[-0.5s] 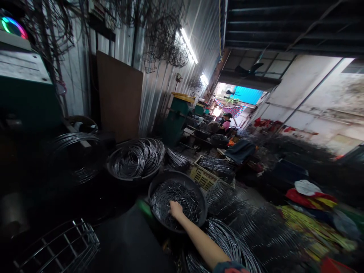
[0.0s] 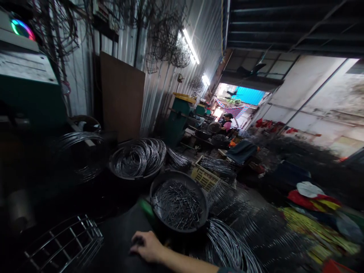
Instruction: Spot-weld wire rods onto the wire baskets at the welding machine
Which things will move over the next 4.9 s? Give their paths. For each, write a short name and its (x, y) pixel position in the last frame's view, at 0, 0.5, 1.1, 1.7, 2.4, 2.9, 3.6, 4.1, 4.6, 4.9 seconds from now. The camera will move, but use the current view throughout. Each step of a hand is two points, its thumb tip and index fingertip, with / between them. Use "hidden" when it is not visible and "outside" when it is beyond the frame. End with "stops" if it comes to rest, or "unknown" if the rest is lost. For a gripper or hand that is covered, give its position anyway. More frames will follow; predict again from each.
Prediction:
round wire basket: hidden (53, 260) outside (41, 266) (28, 264) (28, 268) (23, 272) (32, 268) (33, 271) (30, 272)
short wire rod: hidden (103, 243) outside (37, 268) (31, 252) (31, 250) hidden hidden hidden hidden
right hand: (131, 247)/(132, 240) (106, 258)/(108, 252) outside outside (43, 265)/(30, 266) (41, 266)/(30, 262) (66, 251)/(57, 244) (84, 255)/(79, 248) (93, 264)/(90, 258) (96, 269)/(93, 262)

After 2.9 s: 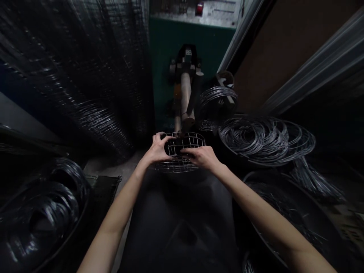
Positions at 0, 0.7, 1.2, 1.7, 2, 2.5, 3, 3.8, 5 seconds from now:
round wire basket: (180, 152) (181, 151) (181, 153) (181, 154) (180, 154) (181, 155) (181, 148) (179, 143) (177, 141)
left hand: (174, 159)/(175, 139) (176, 159)/(174, 139) (175, 158)/(174, 138) (175, 158)/(173, 139) (174, 159)/(173, 138) (175, 159)/(173, 138) (176, 152)/(171, 133) (175, 145)/(170, 125) (174, 142)/(168, 119)
right hand: (184, 155)/(181, 150) (199, 159)/(195, 151) (207, 169)/(203, 163) (207, 178)/(204, 173) (207, 182)/(204, 177) (210, 188)/(207, 183) (211, 188)/(210, 184) stops

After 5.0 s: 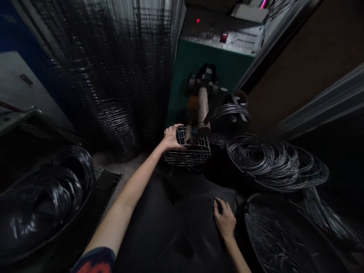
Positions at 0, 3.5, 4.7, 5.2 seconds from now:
round wire basket: (188, 147) (193, 166) (192, 162) (189, 163)
left hand: (185, 148)/(182, 126) (190, 178)/(191, 160) (200, 170)/(200, 154) (183, 175)/(183, 153)
right hand: (216, 202)/(215, 198) (195, 176)/(192, 174) (197, 176)/(194, 166) (192, 173)/(187, 167)

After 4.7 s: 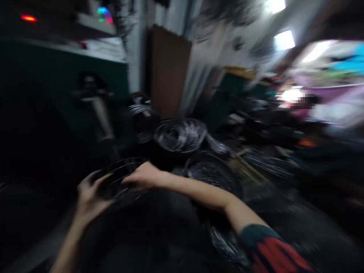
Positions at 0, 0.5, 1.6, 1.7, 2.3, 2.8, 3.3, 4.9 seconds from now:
round wire basket: (118, 182) (119, 184) (121, 179) (121, 179) (118, 180) (116, 175) (116, 171) hidden
left hand: (130, 185)/(123, 169) (118, 200)/(106, 179) (122, 193)/(110, 171) (121, 191)/(110, 169) (119, 187)/(108, 165) (117, 180)/(106, 160) (114, 173)/(102, 155) unknown
right hand: (130, 192)/(123, 184) (126, 191)/(120, 188) (127, 183)/(120, 181) (127, 181)/(120, 180) (123, 177)/(118, 174) (122, 168)/(123, 167) (119, 161)/(121, 160) (198, 176)/(199, 176)

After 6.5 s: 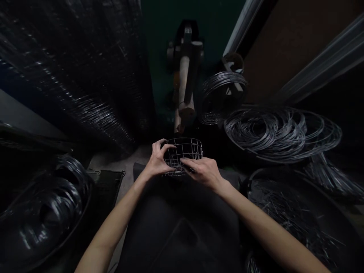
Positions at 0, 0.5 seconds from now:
round wire basket: (181, 156) (180, 149)
short wire rod: (182, 153) (182, 145)
right hand: (184, 166)/(179, 160) (185, 158)/(179, 154)

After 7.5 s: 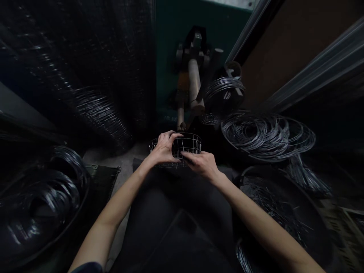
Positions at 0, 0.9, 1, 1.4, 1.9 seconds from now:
round wire basket: (177, 150) (180, 144) (180, 143) (179, 143) (179, 139)
left hand: (179, 161)/(181, 136) (181, 155)/(183, 135) (182, 154)/(183, 134) (182, 151)/(182, 132) (181, 141)/(179, 118)
right hand: (185, 158)/(181, 152) (190, 152)/(184, 148) (191, 151)/(184, 147) (188, 148)/(184, 144) (188, 138)/(185, 134)

